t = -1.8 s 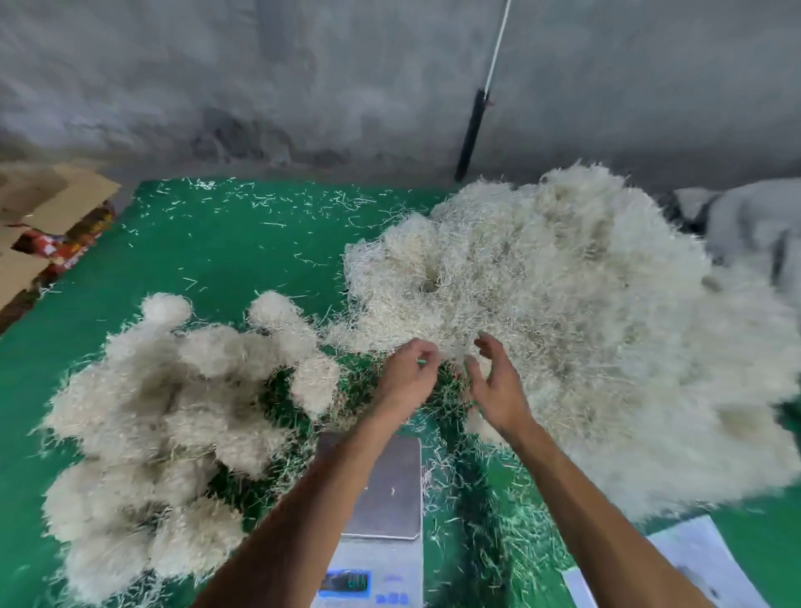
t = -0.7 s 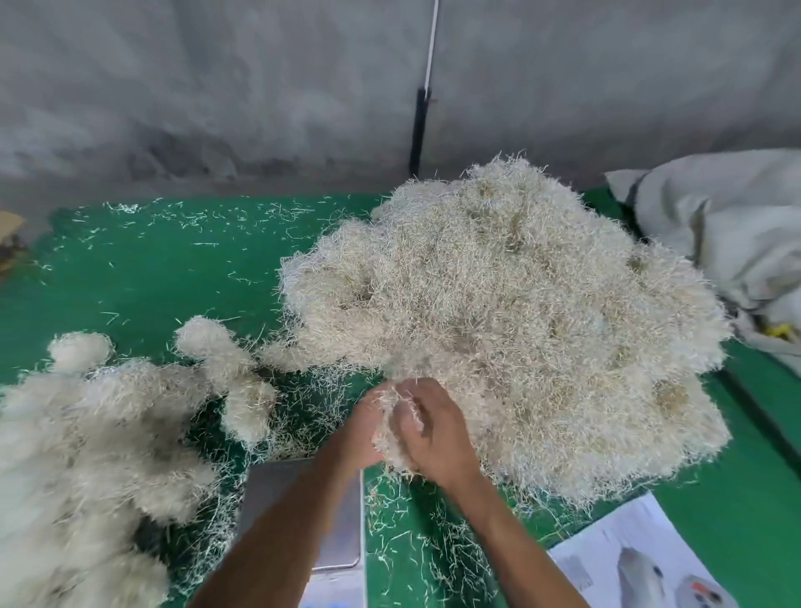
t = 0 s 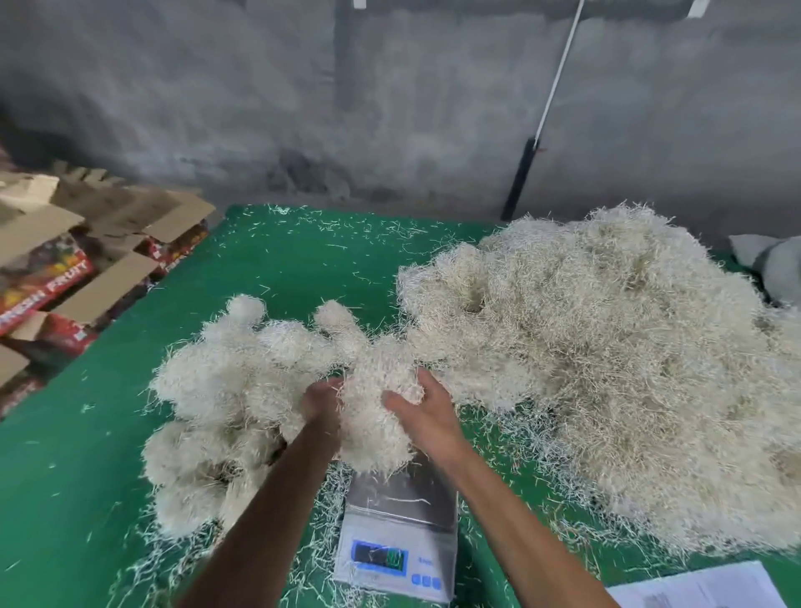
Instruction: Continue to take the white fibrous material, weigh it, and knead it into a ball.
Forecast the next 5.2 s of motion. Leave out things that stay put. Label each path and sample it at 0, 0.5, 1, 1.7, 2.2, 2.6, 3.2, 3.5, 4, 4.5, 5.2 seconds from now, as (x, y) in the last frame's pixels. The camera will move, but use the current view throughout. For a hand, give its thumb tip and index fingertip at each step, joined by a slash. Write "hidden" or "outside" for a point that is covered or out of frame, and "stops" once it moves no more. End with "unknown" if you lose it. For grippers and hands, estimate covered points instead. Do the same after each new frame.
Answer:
clump of white fibers: (377, 411) (367, 405) (389, 403) (412, 431) (413, 448) (393, 428) (412, 442) (370, 438) (344, 458) (332, 463) (433, 474)
clump of white fibers: hidden hidden hidden hidden hidden hidden hidden (486, 408) (511, 423) (544, 462) (505, 459)
left hand: (337, 381)/(340, 382) (361, 369)/(336, 365) (356, 405)/(347, 376) (404, 416)/(405, 416) (405, 408)/(418, 420) (372, 404)/(378, 416) (389, 412)/(393, 420) (352, 426)/(357, 422) (321, 434)/(337, 437) (314, 451)/(312, 457) (428, 419)/(434, 418)
right hand: (380, 389)/(412, 355) (374, 378)/(423, 358) (495, 363)/(525, 364) (478, 388)/(513, 392) (431, 399)/(456, 400) (491, 388)/(507, 391) (470, 397)/(492, 391) (506, 402)/(532, 402) (539, 417)/(577, 433) (559, 454)/(604, 456) (454, 410)/(444, 397)

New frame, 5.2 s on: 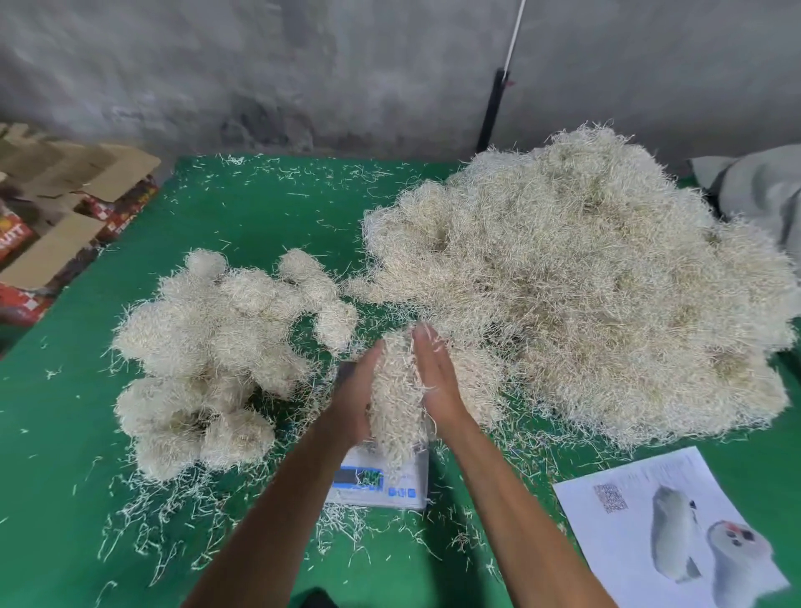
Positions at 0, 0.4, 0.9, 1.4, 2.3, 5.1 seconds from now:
clump of white fibers: (397, 395) (376, 382) (357, 362) (372, 367) (364, 403) (356, 387)
right hand: (411, 331)/(405, 324) (357, 331)/(371, 319) (354, 349)/(353, 346) (357, 361)/(392, 331) (394, 396)/(419, 364) (475, 332)/(493, 322)

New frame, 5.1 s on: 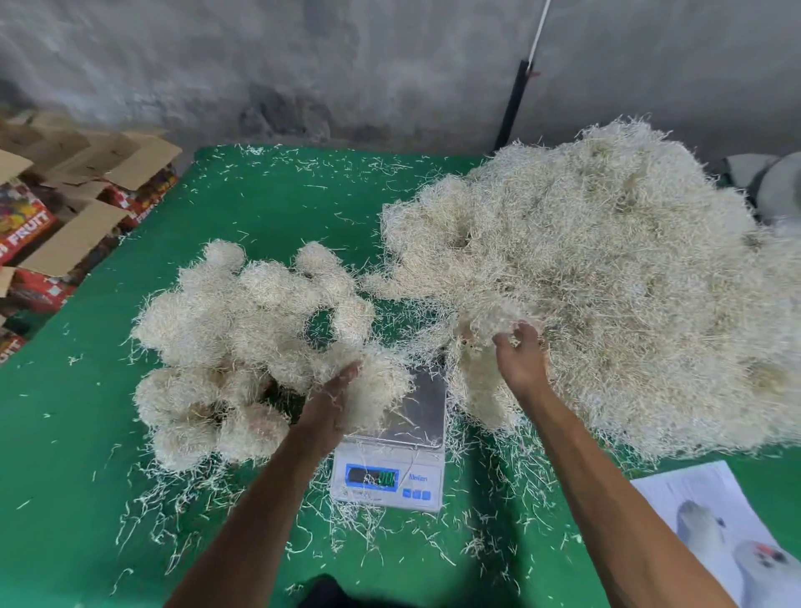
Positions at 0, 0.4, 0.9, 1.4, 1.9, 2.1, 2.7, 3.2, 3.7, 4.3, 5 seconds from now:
clump of white fibers: (373, 386) (388, 388) (388, 388) (388, 388) (405, 390) (399, 391) (378, 382) (375, 374) (340, 396) (348, 396) (389, 391)
left hand: (359, 369)/(358, 374) (372, 386)/(323, 360) (359, 388)/(332, 364) (355, 384)/(326, 361) (409, 411)/(398, 369) (408, 411)/(401, 367) (357, 374)/(332, 371) (349, 360)/(341, 373) (329, 371)/(328, 379) (330, 373)/(332, 379) (383, 399)/(363, 370)
right hand: (497, 333)/(516, 324) (488, 368)/(494, 355) (454, 376)/(463, 360) (453, 377)/(463, 363) (436, 375)/(439, 369) (408, 362)/(423, 355) (418, 341)/(423, 348) (437, 338)/(436, 339) (498, 328)/(491, 337) (499, 366)/(513, 359) (447, 392)/(439, 389)

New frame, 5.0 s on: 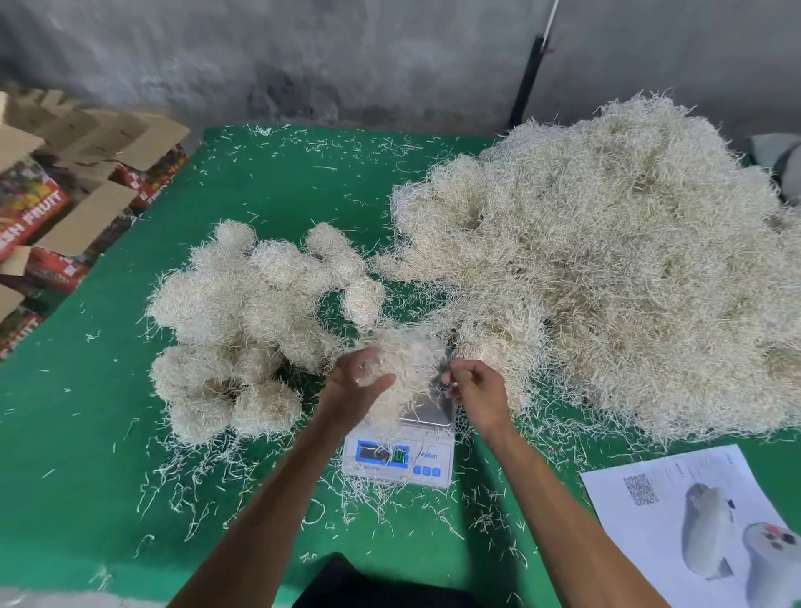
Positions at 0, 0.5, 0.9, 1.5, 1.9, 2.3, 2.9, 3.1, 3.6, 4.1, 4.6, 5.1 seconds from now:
clump of white fibers: (400, 370) (408, 374) (408, 374) (408, 374) (393, 379) (358, 353) (389, 288) (381, 282) (369, 308) (315, 338) (281, 356) (326, 388)
left hand: (395, 377)/(375, 349) (382, 361)/(355, 341) (376, 361)/(354, 350) (377, 358)/(345, 354) (392, 368)/(382, 375) (343, 337)/(348, 338) (334, 355)/(364, 359) (329, 341)/(377, 342) (365, 298)/(385, 303) (317, 302)/(336, 327) (256, 339)/(268, 346) (205, 357)/(217, 367)
right hand: (458, 371)/(450, 369) (463, 363)/(460, 363) (458, 363)/(457, 362) (454, 353)/(464, 339) (400, 351)/(411, 338) (358, 346)/(363, 344) (405, 241)/(418, 244) (384, 236)/(387, 235) (348, 289)/(351, 269) (298, 336)/(284, 314) (224, 363)/(232, 326) (218, 347)/(233, 292)

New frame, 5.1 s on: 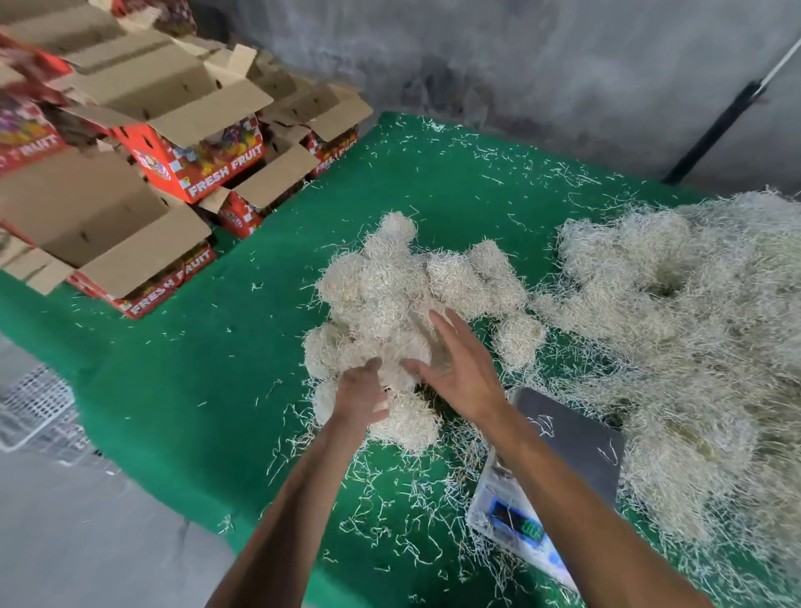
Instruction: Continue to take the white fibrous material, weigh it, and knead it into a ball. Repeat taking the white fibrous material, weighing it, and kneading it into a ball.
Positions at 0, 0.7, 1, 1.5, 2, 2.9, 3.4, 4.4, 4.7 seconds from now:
clump of white fibers: (682, 466) (682, 466) (684, 462) (706, 430) (623, 412) (597, 453) (592, 455) (589, 435) (594, 400)
left hand: (377, 357)/(376, 366) (671, 429)/(667, 423) (696, 427)/(699, 425) (691, 392)/(666, 396) (591, 361)/(605, 357) (545, 411)/(533, 424) (545, 414)/(526, 406) (587, 385)/(519, 373) (583, 344)/(509, 330)
right hand: (405, 358)/(430, 304) (664, 442)/(706, 411) (654, 462)/(683, 425) (756, 400)/(759, 384) (621, 400)/(631, 357) (604, 442)/(638, 404) (622, 445)/(645, 415) (655, 419)/(633, 432) (705, 381)/(688, 400)

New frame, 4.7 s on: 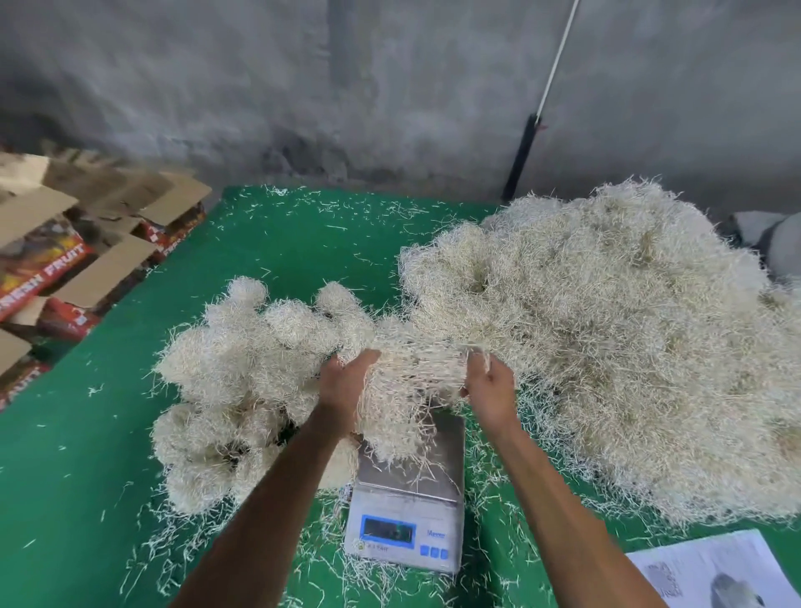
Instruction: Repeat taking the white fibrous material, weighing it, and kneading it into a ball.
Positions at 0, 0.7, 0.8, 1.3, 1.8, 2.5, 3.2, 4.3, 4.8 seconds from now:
clump of white fibers: (400, 395) (365, 404) (367, 407) (433, 419) (413, 410) (392, 423) (406, 450) stops
left hand: (382, 351)/(335, 357) (348, 386)/(339, 376) (347, 390)/(338, 378) (403, 385)/(426, 392) (413, 414)/(408, 410) (380, 399)/(401, 409) (357, 418)/(364, 438) (355, 417)/(358, 442) (353, 421)/(355, 444)
right hand: (473, 352)/(465, 371) (600, 385)/(595, 394) (610, 399)/(624, 415) (513, 382)/(502, 400) (414, 366)/(418, 383) (396, 415)/(395, 405) (441, 418)/(449, 403) (432, 426)/(459, 404) (434, 427)/(463, 408)

